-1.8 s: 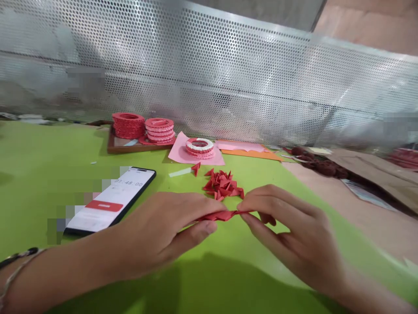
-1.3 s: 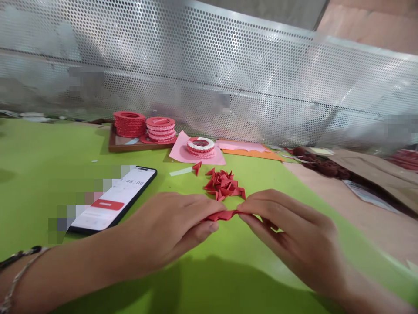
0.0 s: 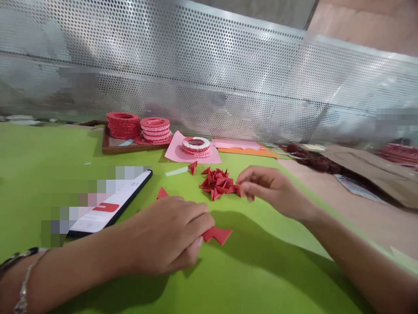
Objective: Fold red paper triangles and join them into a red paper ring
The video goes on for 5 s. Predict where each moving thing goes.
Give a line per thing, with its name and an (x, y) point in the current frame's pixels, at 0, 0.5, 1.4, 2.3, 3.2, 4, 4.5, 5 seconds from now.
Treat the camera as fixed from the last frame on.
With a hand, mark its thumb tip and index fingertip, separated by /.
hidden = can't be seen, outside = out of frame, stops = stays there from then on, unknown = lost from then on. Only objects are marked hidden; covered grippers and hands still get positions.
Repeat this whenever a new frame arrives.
curved chain of red paper triangles: (209, 234) (206, 220) (192, 196) (203, 205) (207, 211) (206, 214) (206, 217) (213, 230)
folded red paper triangle: (223, 235) (217, 221) hidden hidden hidden hidden hidden hidden
folded red paper triangle: (237, 189) (234, 190) (220, 220) (220, 212) (234, 207) (229, 208) (228, 219) (227, 233)
left hand: (194, 234)/(198, 241) (206, 232)/(195, 226) (209, 200)/(206, 204) (212, 211)/(209, 215) (215, 216)/(220, 209) (215, 218)/(218, 214) (216, 219)/(216, 220) (212, 228)/(208, 233)
right hand: (237, 190)/(235, 191) (239, 186)/(237, 190) (240, 226)/(224, 207) (223, 208)/(222, 215) (237, 206)/(231, 209) (233, 210)/(226, 215) (230, 218)/(221, 220) (227, 240)/(226, 233)

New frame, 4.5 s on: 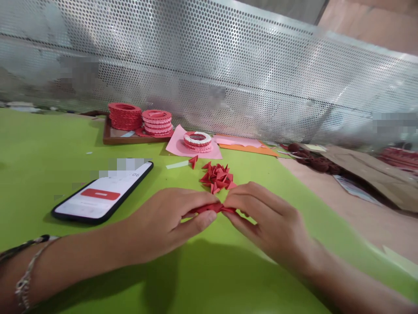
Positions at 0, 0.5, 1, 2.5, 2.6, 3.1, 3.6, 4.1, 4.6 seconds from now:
curved chain of red paper triangles: (205, 208) (212, 221) (205, 217) (200, 204) (201, 206) (199, 218) (201, 219) (205, 209) (206, 209)
folded red paper triangle: (228, 210) (227, 223) (216, 220) hidden hidden hidden hidden hidden hidden
folded red paper triangle: hidden hidden (230, 186) (217, 213) (219, 220) (228, 214) (227, 216) (234, 204) (231, 206)
left hand: (216, 210)/(215, 212) (211, 219)/(207, 224) (201, 225)/(196, 225) (212, 205)/(212, 205) (212, 207)/(213, 207) (213, 219)/(213, 219) (209, 213)/(199, 227) (212, 214)/(213, 206) (213, 216)/(204, 219)
right hand: (229, 210)/(221, 211) (226, 231)/(225, 223) (231, 189)/(224, 184) (218, 222)/(213, 212) (222, 222)/(213, 219) (228, 209)/(223, 216) (217, 218)/(215, 220) (242, 202)/(233, 207) (237, 207)/(225, 211)

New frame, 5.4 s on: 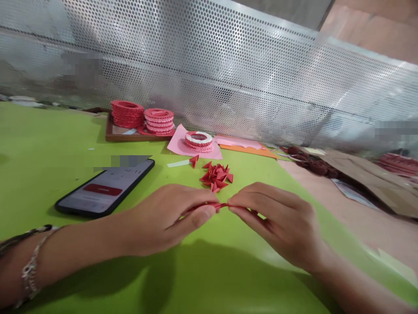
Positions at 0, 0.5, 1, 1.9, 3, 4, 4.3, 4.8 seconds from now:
curved chain of red paper triangles: (208, 206) (205, 212) (208, 224) (178, 192) (205, 230) stops
folded red paper triangle: (226, 205) (222, 208) (223, 224) (218, 242) (214, 238) stops
folded red paper triangle: hidden hidden hidden (224, 184) (213, 198) (213, 217) (215, 209) (219, 202)
left hand: (216, 205)/(211, 217) (215, 215)/(210, 219) (214, 228)/(197, 227) (205, 246)/(207, 241) (211, 208)/(211, 189) (205, 211)/(192, 227) (208, 227)/(194, 233) (209, 244)/(208, 223)
right hand: (233, 205)/(227, 209) (232, 209)/(224, 210) (227, 232)/(220, 220) (225, 186)/(219, 186) (215, 202)/(216, 204) (212, 218)/(213, 214) (215, 212)/(217, 215) (221, 202)/(219, 209)

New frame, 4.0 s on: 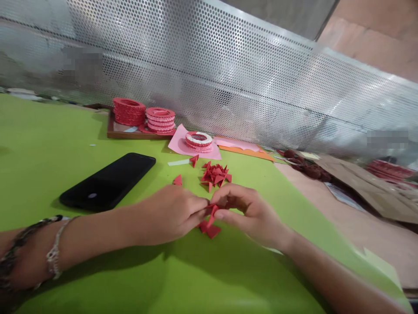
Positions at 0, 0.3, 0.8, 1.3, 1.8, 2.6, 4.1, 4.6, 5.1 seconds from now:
curved chain of red paper triangles: (203, 226) (203, 226) (203, 226) (206, 202) (212, 200) (213, 200) (205, 224) (204, 224) (194, 196)
folded red paper triangle: (213, 214) (214, 205) (219, 200) (231, 188) (234, 201) (225, 201) (216, 225) (216, 225) hidden
folded red paper triangle: hidden hidden hidden hidden hidden hidden (224, 179) (225, 183) (224, 190)
left hand: (205, 207)/(192, 222) (208, 222)/(194, 229) (208, 239)/(207, 220) (203, 201)/(214, 209) (208, 199)/(220, 203) (211, 199)/(220, 202) (204, 235)/(201, 230) (204, 233)/(202, 228) (207, 200)/(206, 198)
right hand: (212, 214)/(213, 210) (215, 208)/(217, 211) (221, 199)/(219, 206) (239, 189)/(231, 188) (234, 202)/(227, 205) (236, 212)/(224, 212) (222, 184)/(219, 179) (223, 178)/(224, 184) (218, 193)/(217, 190)

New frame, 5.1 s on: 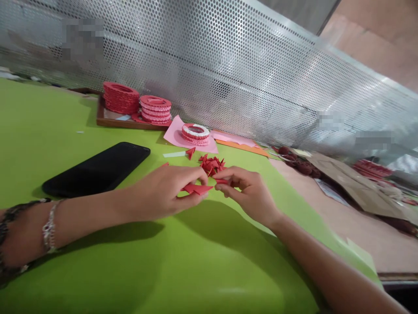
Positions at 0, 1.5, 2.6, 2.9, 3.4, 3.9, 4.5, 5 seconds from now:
curved chain of red paper triangles: (191, 188) (195, 197) (198, 212) (199, 221) (197, 227) (198, 226) (182, 197) (182, 197)
folded red paper triangle: (221, 182) (223, 198) (215, 216) (214, 221) (211, 229) (211, 229) hidden hidden
folded red paper triangle: hidden hidden hidden hidden (220, 173) (224, 177) (213, 187) (211, 192)
left hand: (204, 192)/(202, 190) (209, 203)/(198, 207) (207, 219)/(191, 218) (211, 230)/(193, 223) (198, 237)/(187, 228) (196, 235)/(187, 229) (210, 191)/(203, 203) (207, 192)/(191, 209)
right hand: (215, 186)/(214, 183) (226, 202)/(217, 202) (219, 221)/(214, 213) (219, 220)/(218, 213) (216, 178)/(215, 178) (221, 178)/(221, 180) (215, 195)/(217, 201) (213, 194)/(215, 198)

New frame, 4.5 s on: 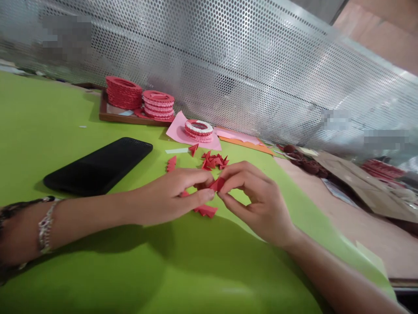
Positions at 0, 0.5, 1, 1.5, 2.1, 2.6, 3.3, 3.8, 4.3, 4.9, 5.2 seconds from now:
curved chain of red paper triangles: (185, 194) (185, 194) (196, 204) (208, 196) (208, 193) (209, 194) (204, 213) (204, 207) (205, 209) (205, 206) (204, 204)
folded red paper triangle: (217, 185) (215, 190) (228, 179) (239, 201) (236, 197) (228, 195) (224, 218) (228, 211) (229, 211) (225, 209) (223, 206)
left hand: (213, 189)/(206, 200) (210, 190)/(194, 207) (203, 213)/(202, 209) (209, 196)/(214, 204) (210, 191)/(214, 202) (214, 196)/(217, 201) (228, 229)/(206, 218) (225, 216)/(202, 209) (226, 220)/(204, 214) (223, 216)/(200, 214) (217, 214)/(201, 210)
right hand: (219, 193)/(221, 200) (216, 192)/(218, 196) (228, 180)/(226, 179) (239, 197)/(234, 213) (235, 195)/(229, 207) (232, 198)/(230, 204) (227, 227)/(228, 214) (230, 220)/(232, 211) (229, 222)/(231, 208) (225, 216)/(227, 204) (226, 213)/(226, 200)

